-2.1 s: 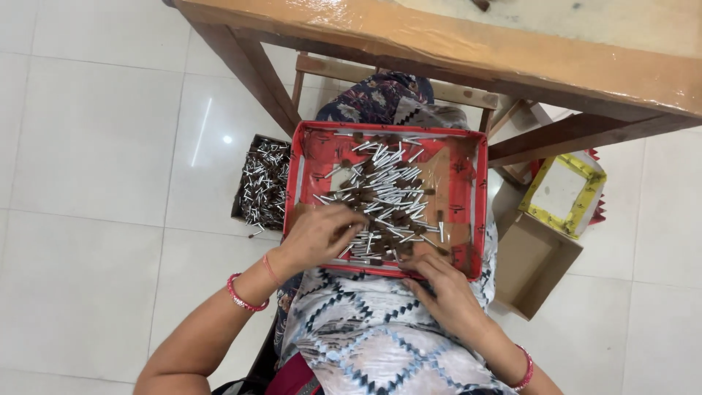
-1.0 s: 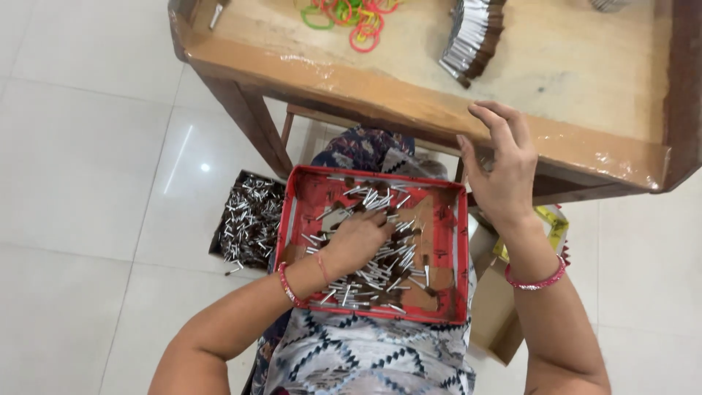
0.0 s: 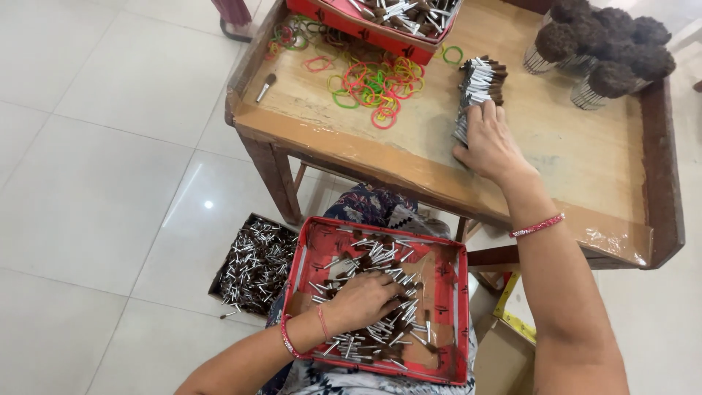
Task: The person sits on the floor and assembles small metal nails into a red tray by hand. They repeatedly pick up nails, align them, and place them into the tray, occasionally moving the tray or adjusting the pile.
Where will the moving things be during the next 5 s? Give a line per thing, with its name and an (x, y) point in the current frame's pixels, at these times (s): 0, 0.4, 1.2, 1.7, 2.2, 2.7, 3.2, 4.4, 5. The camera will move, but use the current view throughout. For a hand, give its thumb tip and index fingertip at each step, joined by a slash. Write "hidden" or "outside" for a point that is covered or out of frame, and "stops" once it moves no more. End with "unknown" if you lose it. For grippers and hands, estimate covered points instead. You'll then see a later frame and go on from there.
bunch of small brush heads with metal ferrules: (467, 125) (473, 131) (428, 294) (409, 265) (409, 268) hidden hidden hidden hidden
left hand: (398, 307)/(398, 294) (398, 317)/(400, 304) (432, 307)/(459, 259) (382, 223)/(401, 216) (387, 218)/(404, 216) (437, 254)/(442, 230) (435, 250)/(444, 231) (439, 262)/(445, 240) (434, 255)/(438, 233)
right hand: (458, 148)/(470, 112) (465, 151)/(478, 124) (422, 256)/(412, 237) (431, 238)/(412, 231) (422, 246)/(408, 236) (437, 238)/(410, 226) (429, 236)/(410, 221) (444, 256)/(429, 236) (442, 259)/(429, 235)

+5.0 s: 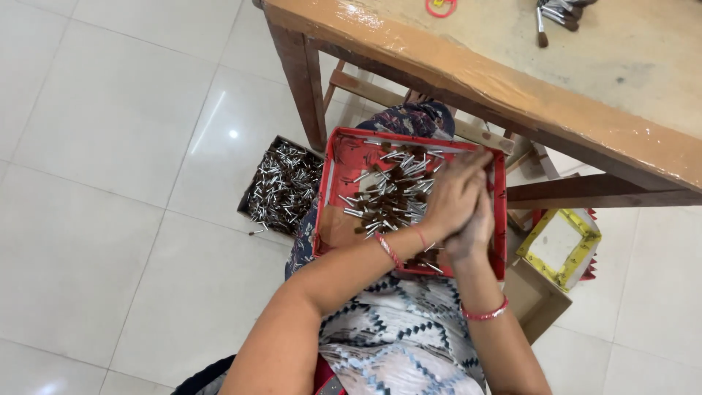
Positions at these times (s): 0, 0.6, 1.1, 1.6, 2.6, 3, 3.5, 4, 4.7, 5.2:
left hand: (486, 179)/(491, 157) (483, 177)/(486, 154) (480, 177)/(485, 155) (483, 161)/(488, 135) (484, 161)/(487, 135) (485, 167)/(492, 146) (485, 168)/(491, 147) (486, 172)/(493, 152) (488, 184)/(497, 161) (486, 181)/(492, 161)
right hand: (493, 185)/(479, 162) (489, 185)/(473, 164) (485, 185)/(468, 166) (488, 171)/(480, 151) (485, 172)/(474, 152) (493, 176)/(482, 153) (477, 171)/(464, 158) (485, 173)/(471, 151) (487, 178)/(468, 157) (482, 181)/(465, 166)

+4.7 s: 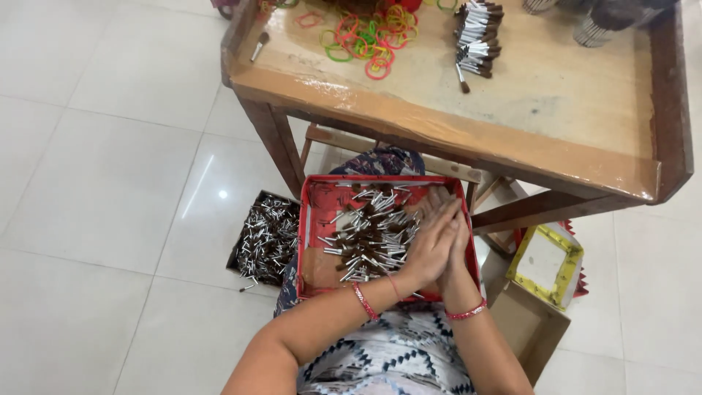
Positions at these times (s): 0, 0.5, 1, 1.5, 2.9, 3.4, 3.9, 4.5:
left hand: (448, 214)/(453, 193) (446, 212)/(450, 193) (443, 217)/(449, 200) (448, 213)/(450, 193) (444, 204)/(450, 186) (446, 197)/(450, 177) (442, 206)/(447, 187) (441, 208)/(445, 189)
right hand: (448, 209)/(430, 193) (445, 213)/(430, 201) (444, 215)/(431, 201) (448, 217)/(433, 202) (444, 201)/(430, 186) (446, 195)/(430, 182) (446, 206)/(424, 194) (448, 212)/(434, 195)

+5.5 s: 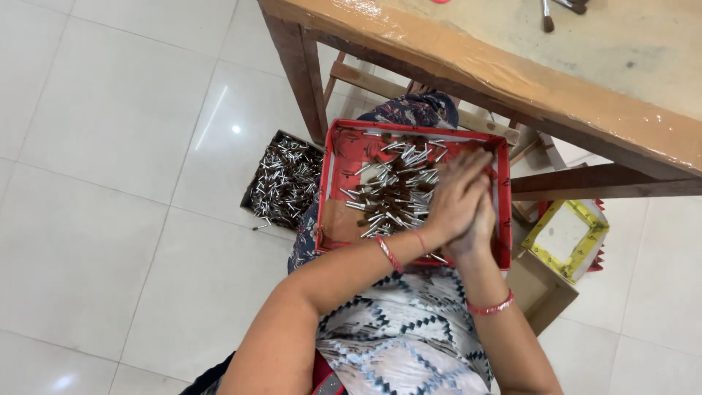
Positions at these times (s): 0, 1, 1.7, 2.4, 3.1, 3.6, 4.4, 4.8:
left hand: (488, 182)/(493, 159) (486, 188)/(490, 162) (470, 160)/(471, 135) (480, 177)/(483, 151) (484, 189)/(488, 165) (476, 189)/(477, 162) (476, 178)/(483, 155) (439, 155)/(476, 138)
right hand: (493, 185)/(477, 161) (485, 182)/(466, 156) (482, 182)/(469, 162) (479, 186)/(464, 168) (473, 187)/(457, 167) (475, 184)/(455, 159) (482, 188)/(465, 161) (484, 181)/(452, 157)

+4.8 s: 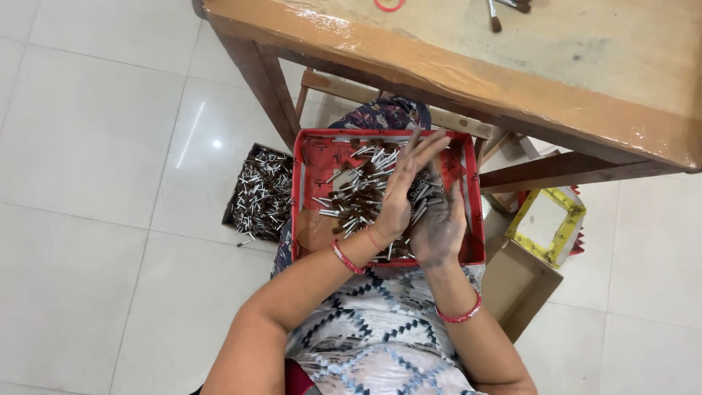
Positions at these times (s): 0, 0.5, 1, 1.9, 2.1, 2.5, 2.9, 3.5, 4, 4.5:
bunch of small brush heads with metal ferrules: (424, 200) (433, 216) hidden hidden hidden hidden hidden (442, 203) (444, 197) (440, 219)
left hand: (412, 159)/(447, 140) (430, 179)/(454, 155) (445, 174)/(448, 151) (452, 175)/(453, 153) (457, 193)/(460, 166) (454, 182)/(457, 158) (453, 183)/(460, 159) (438, 183)/(451, 154) (418, 214)/(419, 204) (421, 205)/(428, 192)
right hand: (459, 181)/(428, 160) (457, 184)/(433, 157) (448, 182)/(429, 164) (455, 192)/(440, 173) (457, 184)/(434, 163) (456, 188)/(436, 171) (462, 190)/(441, 163) (470, 185)/(444, 164) (439, 189)/(443, 168) (431, 208)/(429, 195)

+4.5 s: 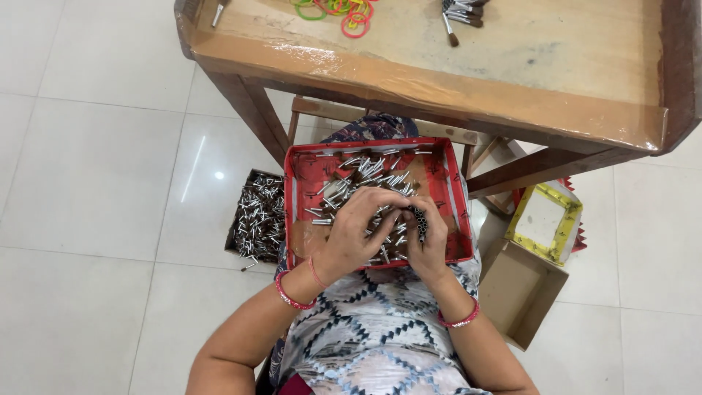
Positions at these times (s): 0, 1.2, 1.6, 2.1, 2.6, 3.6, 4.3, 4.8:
bunch of small brush heads with metal ferrules: (415, 222) (415, 231) (411, 233) (408, 236) (403, 236) (422, 227) (417, 228) (424, 224)
left hand: (393, 209)/(397, 196) (394, 223)/(400, 173) (390, 221)/(394, 175) (399, 237)/(404, 219) (395, 235)/(419, 213) (383, 221)/(380, 166) (375, 222)/(368, 176) (385, 222)/(386, 186)
right hand: (408, 211)/(405, 200) (409, 223)/(405, 208) (406, 227)/(398, 209) (399, 228)/(425, 192) (396, 234)/(411, 201) (399, 219)/(400, 211) (395, 223)/(394, 213) (400, 220)/(401, 214)

